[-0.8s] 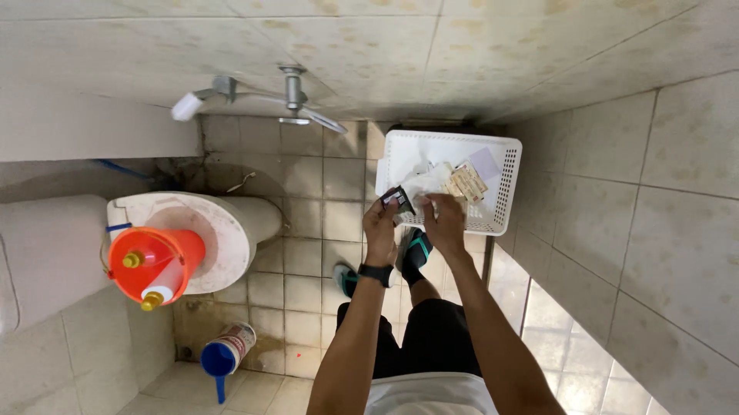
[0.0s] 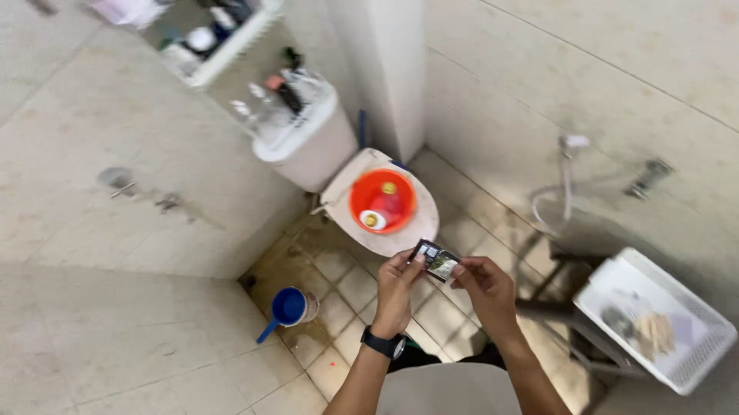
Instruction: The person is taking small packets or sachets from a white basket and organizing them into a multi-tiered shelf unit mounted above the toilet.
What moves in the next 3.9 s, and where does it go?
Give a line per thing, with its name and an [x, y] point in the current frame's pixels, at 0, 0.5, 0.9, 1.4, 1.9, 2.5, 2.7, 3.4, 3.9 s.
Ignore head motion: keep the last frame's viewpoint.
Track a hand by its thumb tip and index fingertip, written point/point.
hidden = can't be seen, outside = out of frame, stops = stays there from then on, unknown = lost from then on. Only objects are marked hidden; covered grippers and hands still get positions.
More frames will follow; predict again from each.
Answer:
small black sachet: [435, 261] [343, 189] [303, 105] outside hidden hidden hidden hidden hidden
left hand: [424, 254]/[426, 247] [335, 196]/[337, 195] [292, 140]/[293, 130] [266, 58]/[255, 39] [261, 55]/[251, 33] [262, 59]/[252, 36] [264, 66]/[254, 41] [359, 233]/[364, 234] [487, 341]/[492, 340]
right hand: [458, 269]/[460, 264] [355, 199]/[359, 201] [313, 110]/[317, 117] [250, 3]/[253, 5] [241, 4]/[246, 8] [245, 9]/[247, 10] [241, 5]/[242, 5] [395, 284]/[394, 289] [526, 403]/[523, 399]

